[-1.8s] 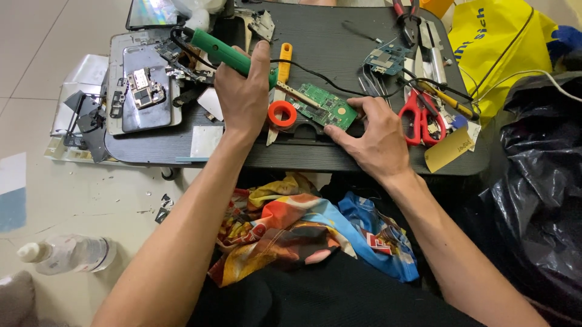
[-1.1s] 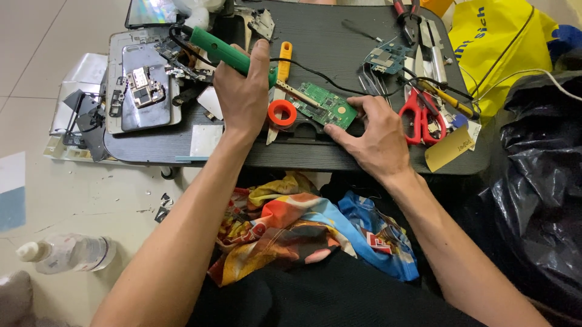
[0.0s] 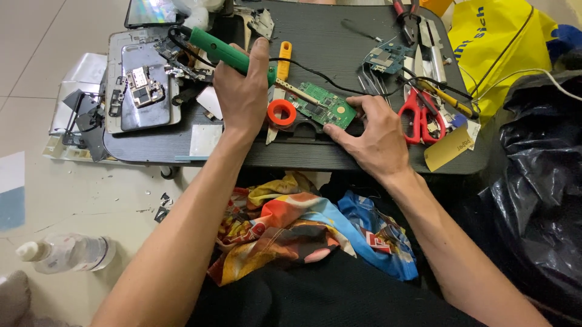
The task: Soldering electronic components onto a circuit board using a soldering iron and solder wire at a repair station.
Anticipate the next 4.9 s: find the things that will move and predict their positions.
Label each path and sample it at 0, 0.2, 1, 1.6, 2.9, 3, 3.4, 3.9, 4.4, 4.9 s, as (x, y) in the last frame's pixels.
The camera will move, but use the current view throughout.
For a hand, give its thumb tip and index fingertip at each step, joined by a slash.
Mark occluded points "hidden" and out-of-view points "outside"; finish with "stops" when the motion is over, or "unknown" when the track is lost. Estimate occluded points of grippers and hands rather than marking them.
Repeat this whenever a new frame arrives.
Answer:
green-handled soldering iron: (240, 61) (241, 60) (240, 59) (240, 62) (239, 65) (240, 70) (246, 73) stops
green circuit board: (326, 105) (326, 105) (326, 105) (325, 107) (335, 97) stops
left hand: (262, 42)/(254, 76) (264, 42)/(257, 76) (261, 41)/(254, 77) (261, 44)/(254, 80) (261, 46)/(253, 75) (260, 49)/(255, 77) (267, 52)/(260, 80) stops
right hand: (329, 127)/(350, 102) (329, 126)/(350, 103) (329, 125)/(350, 100) (329, 128)/(350, 104) (336, 118)/(364, 99) stops

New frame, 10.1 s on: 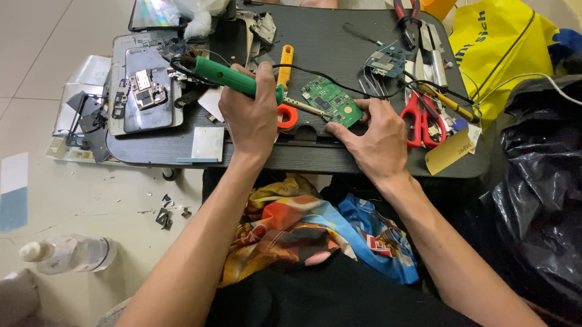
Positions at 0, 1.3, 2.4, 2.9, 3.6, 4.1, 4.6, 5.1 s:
green circuit board: (331, 102) (331, 100) (349, 100) stops
left hand: (263, 63)/(264, 90) (267, 64)/(261, 89) (274, 65)/(260, 90) (285, 68)/(266, 93) (282, 69)/(263, 91) (291, 73)/(268, 92) (281, 71)/(268, 84) (281, 70)/(268, 82)
right hand: (329, 125)/(356, 106) (358, 115)/(360, 105) (368, 107)/(372, 104) (366, 108)/(371, 103) (365, 107)/(369, 102) (364, 108)/(368, 102) (363, 107)/(367, 103) (365, 108)/(362, 95)

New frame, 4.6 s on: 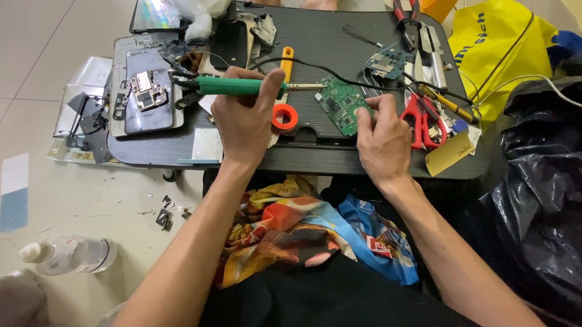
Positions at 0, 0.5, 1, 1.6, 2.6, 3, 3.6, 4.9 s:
green-handled soldering iron: (250, 86) (254, 89) (261, 92) (257, 88) (243, 80) (245, 82) (242, 81) (255, 79)
green circuit board: (343, 104) (344, 102) (340, 104) (338, 103) (332, 107) (336, 106) (339, 105) (335, 109)
left hand: (280, 72)/(267, 86) (280, 72)/(267, 84) (292, 79)/(275, 87) (285, 75)/(271, 86) (270, 70)/(258, 75) (266, 72)/(259, 77) (265, 70)/(260, 77) (278, 74)/(269, 87)
right hand: (363, 108)/(367, 104) (364, 109)/(362, 96) (364, 108)/(358, 93) (362, 109)/(357, 95) (322, 124)/(352, 105) (328, 123)/(355, 104) (328, 125)/(358, 102) (329, 128)/(352, 104)

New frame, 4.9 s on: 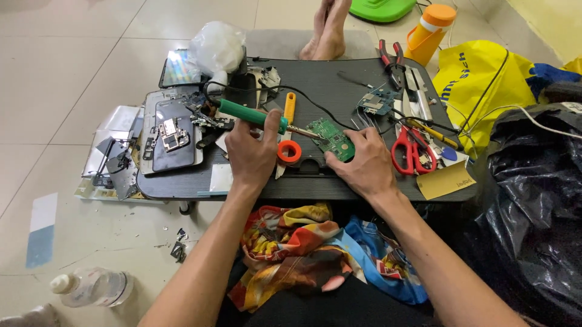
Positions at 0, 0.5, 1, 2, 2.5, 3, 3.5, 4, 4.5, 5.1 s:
left hand: (278, 112)/(271, 123) (275, 112)/(268, 120) (275, 112)/(268, 120) (269, 110)/(265, 120) (267, 110)/(263, 121) stops

